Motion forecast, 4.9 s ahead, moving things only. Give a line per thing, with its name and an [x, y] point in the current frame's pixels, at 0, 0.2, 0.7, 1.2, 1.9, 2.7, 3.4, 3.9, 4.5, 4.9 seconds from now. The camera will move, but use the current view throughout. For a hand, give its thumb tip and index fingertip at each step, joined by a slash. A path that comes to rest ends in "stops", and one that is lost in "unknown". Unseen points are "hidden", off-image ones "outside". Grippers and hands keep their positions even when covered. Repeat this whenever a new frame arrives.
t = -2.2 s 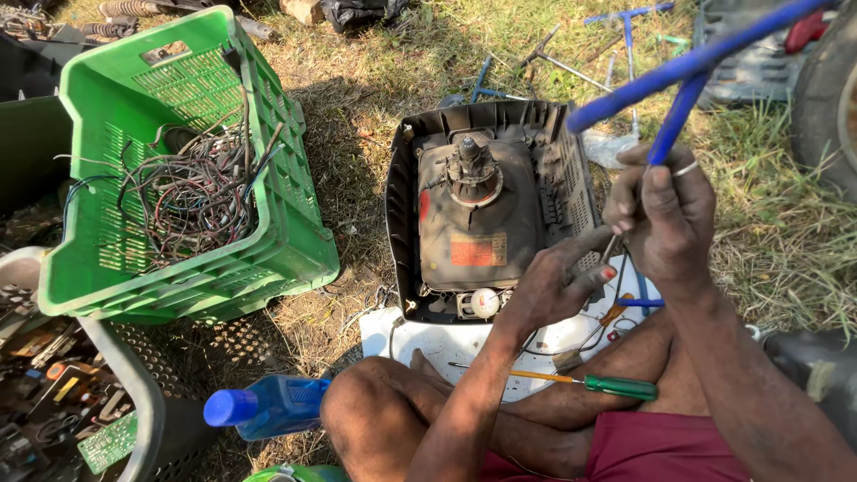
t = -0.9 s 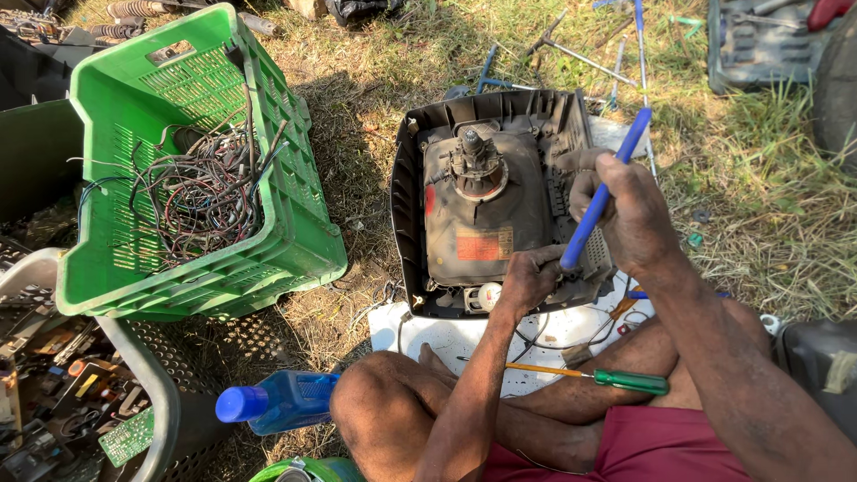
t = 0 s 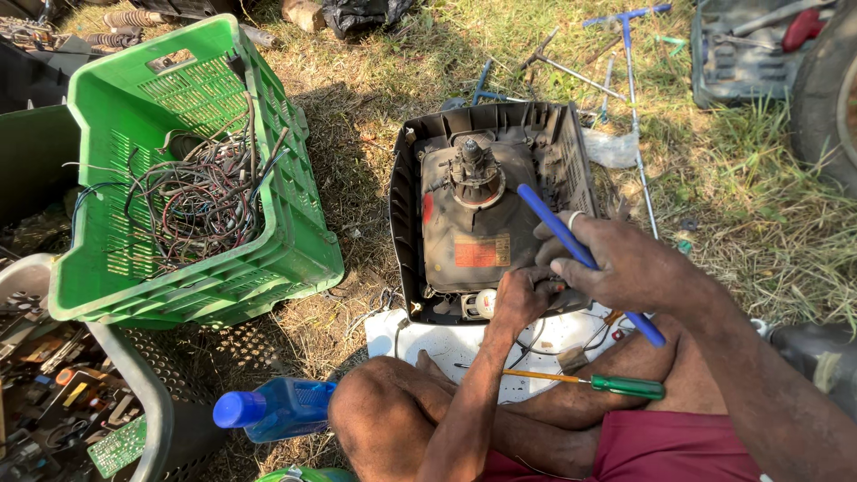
blue T-handle socket wrench: [584, 262] [599, 233] [591, 232] [639, 267] [589, 202] [556, 207] [577, 243] [566, 209] [587, 232] [588, 225]
left hand: [559, 283]/[561, 267] [524, 224]/[532, 186] [533, 167]/[552, 136] [690, 310]/[693, 260] [578, 234]/[579, 213] [565, 231]/[559, 216] [580, 251]/[575, 236] [581, 225]/[559, 233] [585, 256]/[582, 235] [588, 239]/[576, 239]
right hand: [552, 265]/[550, 234] [582, 238]/[604, 217] [606, 241]/[622, 218] [499, 256]/[492, 218] [647, 237]/[629, 219] [604, 211]/[633, 204] [552, 190]/[578, 182] [736, 155]/[714, 136] [575, 237]/[592, 227] [597, 246]/[582, 219]

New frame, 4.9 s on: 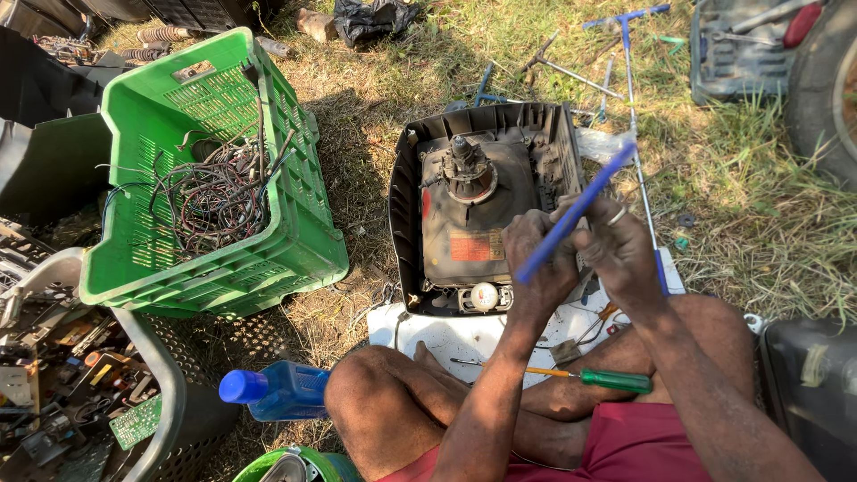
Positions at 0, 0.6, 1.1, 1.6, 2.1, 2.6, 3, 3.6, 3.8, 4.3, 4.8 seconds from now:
blue T-handle socket wrench: [572, 218] [558, 214] [576, 209] [568, 216] [577, 210] [542, 219] [551, 208] [578, 204] [576, 217] [579, 230] [573, 207]
left hand: [575, 232]/[563, 232] [565, 236]/[560, 220] [573, 217]/[554, 218] [570, 232]/[555, 229] [561, 248]/[562, 223] [554, 243]/[548, 218] [556, 230]/[547, 187] [590, 223]/[576, 188] [573, 232]/[572, 213] [597, 250]/[576, 197] [589, 226]/[569, 190]
right hand: [577, 237]/[564, 212] [567, 212]/[556, 200] [549, 216]/[555, 199] [568, 212]/[557, 189] [559, 218]/[561, 196] [544, 229]/[544, 221] [553, 225]/[550, 200] [560, 242]/[565, 232] [556, 245]/[557, 238] [550, 250]/[559, 241] [560, 246]/[568, 243]

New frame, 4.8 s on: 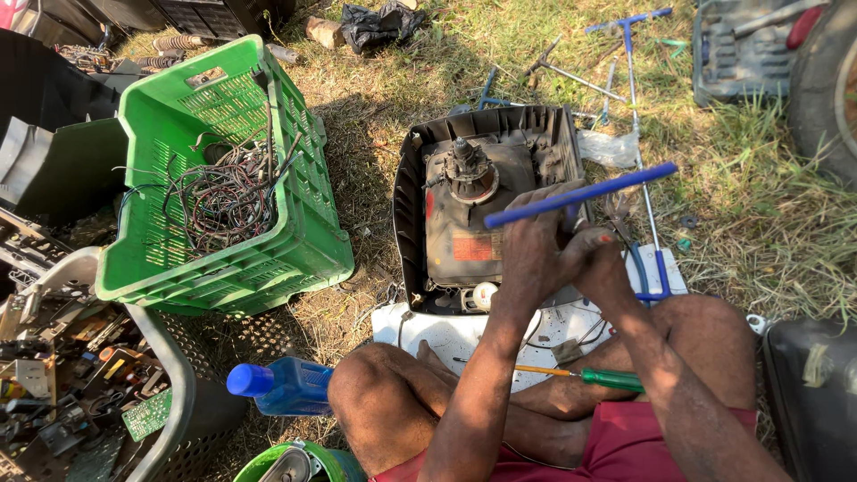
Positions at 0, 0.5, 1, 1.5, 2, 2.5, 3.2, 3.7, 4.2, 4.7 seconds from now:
blue T-handle socket wrench: [573, 208] [683, 207] [710, 216] [637, 226] hidden hidden [470, 270] [424, 204] [412, 203] [389, 235]
small metal screw with washer: hidden hidden [535, 268] [469, 272] [179, 437] outside hidden hidden hidden hidden
left hand: [587, 225]/[568, 190] [539, 277]/[556, 266] [537, 274]/[540, 258] [459, 273]/[468, 265] [164, 454]/[167, 432] outside [333, 347]/[328, 323] [359, 243]/[363, 232] [356, 245]/[360, 233] [373, 251]/[369, 228]
right hand: [562, 247]/[570, 244] [621, 229]/[612, 224] [639, 240]/[628, 236] [610, 237]/[603, 237] [404, 358]/[409, 361] [391, 384]/[395, 388] [466, 261]/[461, 264] [404, 233]/[396, 232] [399, 236]/[393, 234] [418, 263]/[405, 253]

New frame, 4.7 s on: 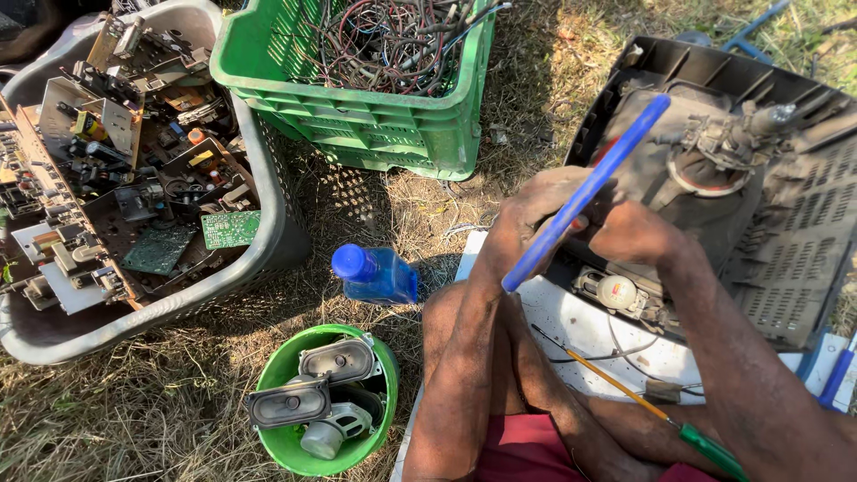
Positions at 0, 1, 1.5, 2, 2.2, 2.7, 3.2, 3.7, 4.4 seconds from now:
blue T-handle socket wrench: [585, 195] [590, 174] [608, 217] [605, 187] [577, 187] [660, 208] [602, 249] [566, 159] [542, 189]
left hand: [587, 221]/[595, 188] [581, 192]/[582, 185] [601, 235]/[596, 213] [605, 243]/[605, 231] [585, 218]/[587, 211] [625, 245]/[625, 229] [593, 253]/[605, 231] [577, 207]/[577, 193] [598, 210]/[588, 193]
right hand: [577, 235]/[568, 215] [556, 229]/[554, 187] [637, 120]/[614, 98] [480, 370]/[459, 273] [559, 271]/[545, 186] [454, 287]/[430, 191] [568, 90]/outside [534, 283]/[516, 189] [512, 317]/[495, 211]

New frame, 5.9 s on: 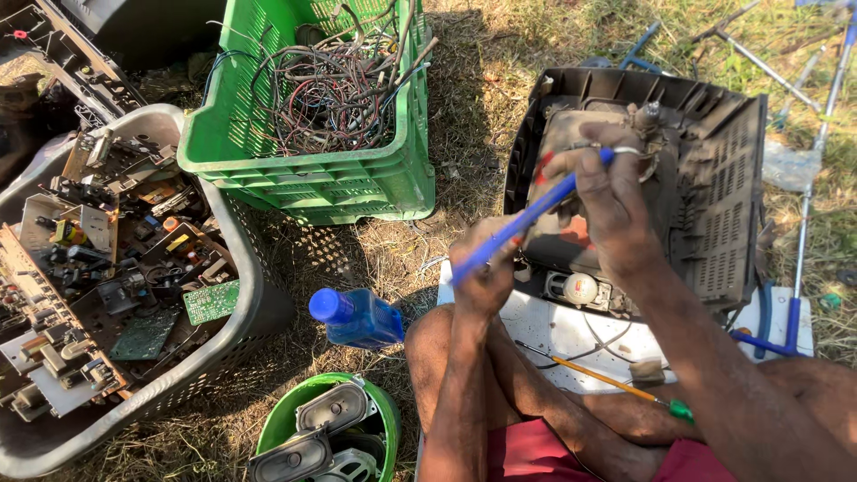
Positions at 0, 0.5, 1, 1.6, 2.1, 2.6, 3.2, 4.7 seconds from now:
blue T-handle socket wrench: [532, 217] [492, 181] [511, 228] [512, 204] [504, 203] [519, 196] [517, 195] [539, 206]
left hand: [519, 230]/[523, 219] [500, 206]/[497, 200] [516, 233]/[515, 226] [510, 215]/[502, 207] [524, 214]/[493, 222] [523, 217]/[509, 211] [519, 222]/[512, 186] [539, 232]/[530, 205]
right hand: [590, 156]/[578, 138] [457, 270]/[470, 243] [539, 192]/[511, 149] [505, 208]/[518, 203] [497, 233]/[497, 199] [517, 212]/[514, 177] [519, 205]/[520, 195] [529, 211]/[528, 188]

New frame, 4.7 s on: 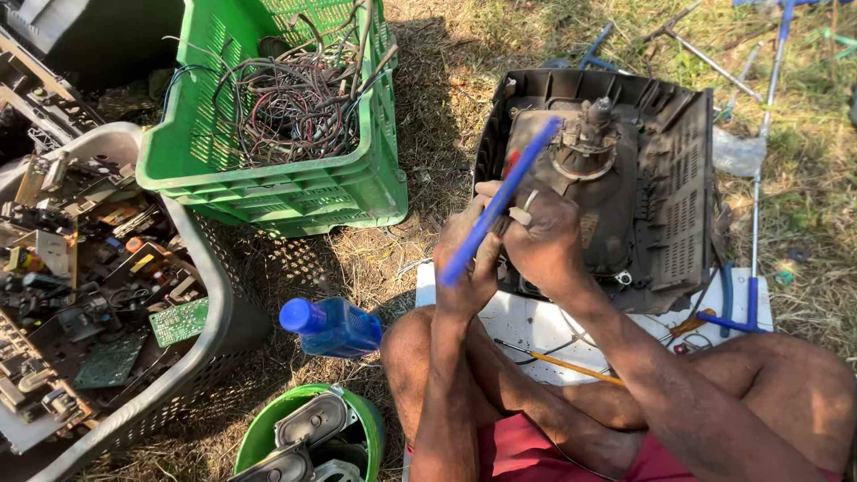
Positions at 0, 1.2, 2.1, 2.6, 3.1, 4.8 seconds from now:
blue T-handle socket wrench: [499, 204] [535, 205] [681, 242] hidden hidden hidden
left hand: [500, 229]/[490, 203] [517, 220]/[504, 216] [493, 239]/[490, 240] [346, 352]/[335, 334] [366, 397]/[359, 365] outside
right hand: [491, 210]/[488, 187] [501, 217]/[504, 204] [686, 234]/[674, 222] unknown

